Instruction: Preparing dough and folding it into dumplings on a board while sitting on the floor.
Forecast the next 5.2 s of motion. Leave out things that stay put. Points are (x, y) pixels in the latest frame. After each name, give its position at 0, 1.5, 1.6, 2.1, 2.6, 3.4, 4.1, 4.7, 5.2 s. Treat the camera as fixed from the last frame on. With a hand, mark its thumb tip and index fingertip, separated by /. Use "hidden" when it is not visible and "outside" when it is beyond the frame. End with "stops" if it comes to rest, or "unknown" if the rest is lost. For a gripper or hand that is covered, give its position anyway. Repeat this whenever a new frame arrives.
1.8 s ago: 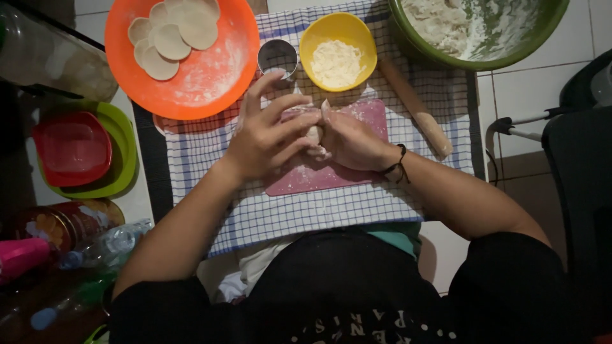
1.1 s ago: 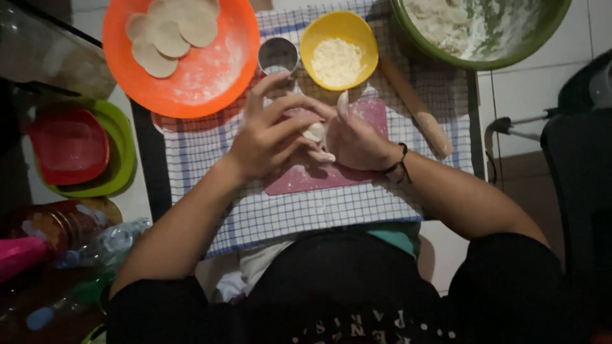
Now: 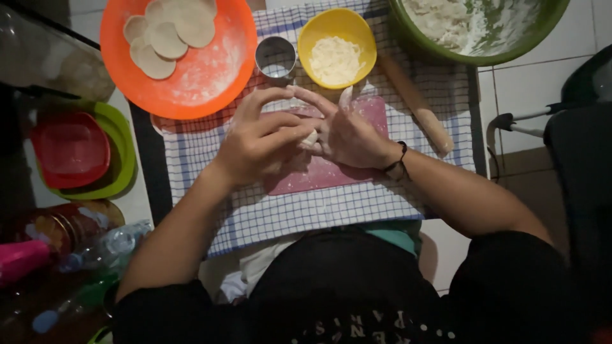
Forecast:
small piece of white dough: (310, 140) (277, 97) (278, 97) (282, 101) (288, 104) (307, 112) hidden hidden (325, 147)
left hand: (309, 141)/(312, 132) (285, 104)/(271, 85) (287, 104)/(273, 86) (289, 106)/(279, 88) (291, 114)/(283, 94) (294, 126)/(298, 110) (295, 125)/(277, 131) (296, 120)/(298, 114) (296, 122)/(301, 113)
right hand: (354, 90)/(292, 88) (295, 170)/(283, 145) (297, 169)/(284, 147) (299, 152)/(291, 156) (352, 120)/(341, 79) (315, 126)/(316, 100) (320, 150)/(306, 141) (320, 126)/(316, 117) (337, 156)/(321, 154)

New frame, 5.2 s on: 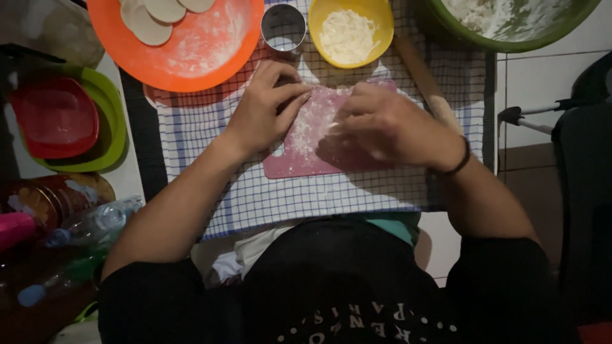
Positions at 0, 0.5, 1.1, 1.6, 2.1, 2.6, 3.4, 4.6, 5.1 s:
small piece of white dough: (335, 127) (338, 109) (342, 85) (335, 83) (331, 99) (320, 108) (340, 24) hidden (347, 94)
left hand: (305, 99)/(311, 89) (306, 94)/(310, 86) (302, 94)/(308, 79) (308, 83)/(291, 93) (288, 81)/(310, 90) (301, 81)/(307, 82) (315, 107)/(307, 105) (319, 110)/(310, 104) (317, 100)/(317, 102)
right hand: (346, 138)/(330, 135) (362, 121)/(353, 114) (346, 96)/(333, 78) (330, 98)/(320, 71) (326, 104)/(314, 97) (327, 116)/(307, 95) (354, 38)/(348, 35) (363, 34)/(358, 26) (346, 104)/(330, 85)

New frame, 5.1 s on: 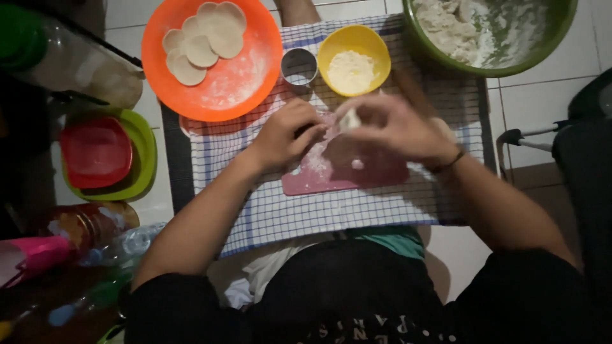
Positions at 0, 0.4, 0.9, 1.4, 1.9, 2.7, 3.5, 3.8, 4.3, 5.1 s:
small piece of white dough: (349, 120) (331, 144) (329, 134) (330, 140) (332, 140) (330, 133) (337, 140) (337, 134) (336, 136) hidden
right hand: (348, 129)/(334, 114) (330, 145)/(319, 146) (325, 159)/(312, 128) (328, 147)/(317, 147) (327, 148)/(311, 140) (341, 119)/(311, 109) (332, 147)/(319, 145) (327, 140)/(319, 138) (335, 124)/(319, 129) (357, 101)/(355, 96)

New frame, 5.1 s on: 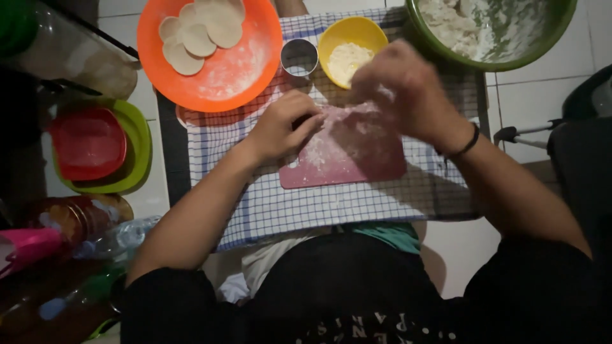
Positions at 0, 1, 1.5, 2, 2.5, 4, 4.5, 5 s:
right hand: (360, 92)/(358, 87) (335, 146)/(318, 114) (325, 146)/(310, 133) (325, 136)/(314, 137) (323, 132)/(312, 127) (327, 131)/(304, 128) (329, 137)/(315, 133) (326, 144)/(312, 134)

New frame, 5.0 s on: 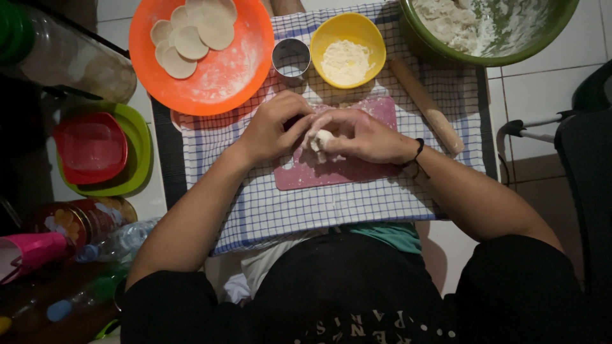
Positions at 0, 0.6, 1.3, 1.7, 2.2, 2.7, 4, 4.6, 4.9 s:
small piece of white dough: (322, 140) (324, 139) (322, 134) (319, 136) (317, 144) (320, 145) (325, 117) (302, 95) (311, 103)
left hand: (312, 116)/(312, 118) (313, 117)/(312, 116) (311, 117)/(312, 116) (312, 117)/(312, 116) (312, 116)/(313, 116) (312, 117)/(312, 117) (328, 131)/(326, 99) (306, 111)/(300, 83) (317, 118)/(310, 91)
right hand: (322, 143)/(308, 133) (319, 142)/(309, 142) (317, 143)/(301, 136) (316, 140)/(303, 135) (326, 152)/(299, 131) (327, 145)/(304, 135) (334, 121)/(315, 91) (320, 135)/(322, 130) (312, 169)/(316, 173)

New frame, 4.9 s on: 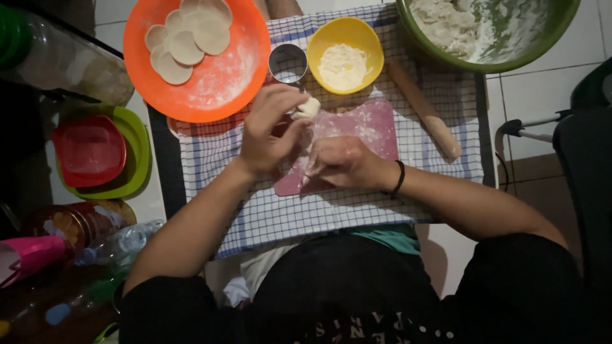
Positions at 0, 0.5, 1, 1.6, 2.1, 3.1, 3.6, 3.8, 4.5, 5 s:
small piece of white dough: (308, 107) (321, 119) stops
left hand: (314, 121)/(307, 95) (324, 130)/(324, 110) (319, 127)/(319, 107) (319, 126)/(318, 107) (320, 126)/(318, 107) (319, 124)/(318, 106) (317, 125)/(317, 107) (315, 124)/(317, 107) (315, 125)/(318, 110) (313, 125)/(316, 106)
right hand: (311, 172)/(314, 176) (312, 168)/(323, 168) (312, 171)/(328, 162) (308, 169)/(317, 156) (311, 163)/(321, 163) (313, 163)/(319, 162) (314, 155)/(316, 155) (323, 141)/(318, 126) (372, 162)/(328, 105) (337, 134)/(334, 120)

